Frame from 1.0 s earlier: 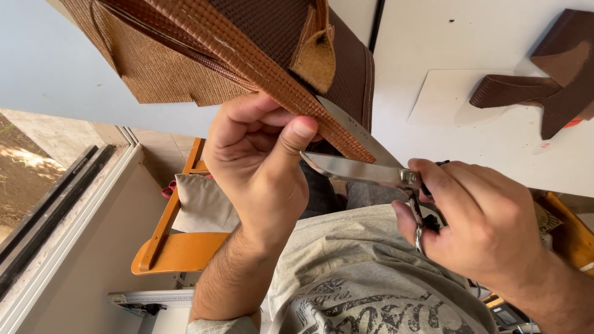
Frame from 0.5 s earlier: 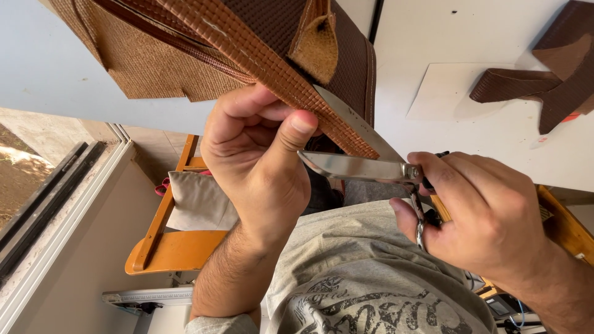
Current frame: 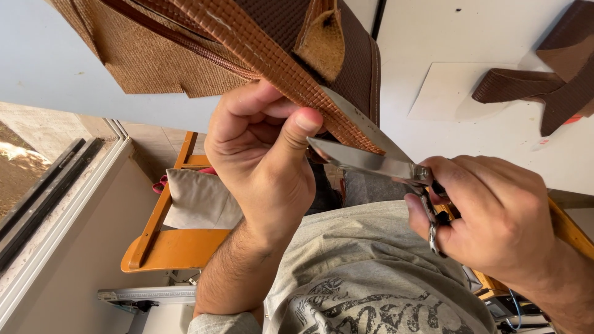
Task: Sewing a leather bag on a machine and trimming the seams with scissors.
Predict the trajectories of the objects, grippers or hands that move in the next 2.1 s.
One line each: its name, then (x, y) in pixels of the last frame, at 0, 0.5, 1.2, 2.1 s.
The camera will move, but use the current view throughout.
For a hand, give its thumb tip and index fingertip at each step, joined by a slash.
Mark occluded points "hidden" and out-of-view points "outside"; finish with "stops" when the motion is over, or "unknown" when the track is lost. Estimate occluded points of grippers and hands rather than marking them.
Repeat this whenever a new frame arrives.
large metal scissors: (420, 173) (428, 172) (420, 150) (425, 148)
brown leather bag: (265, 46) (264, 50) (251, 51) (237, 40)
left hand: (312, 114)/(273, 89) (313, 116)/(277, 91) (315, 117)/(298, 115) (312, 119)/(299, 111)
right hand: (411, 187)/(428, 171) (431, 176)/(440, 169) (415, 162)/(428, 138) (421, 152)/(439, 143)

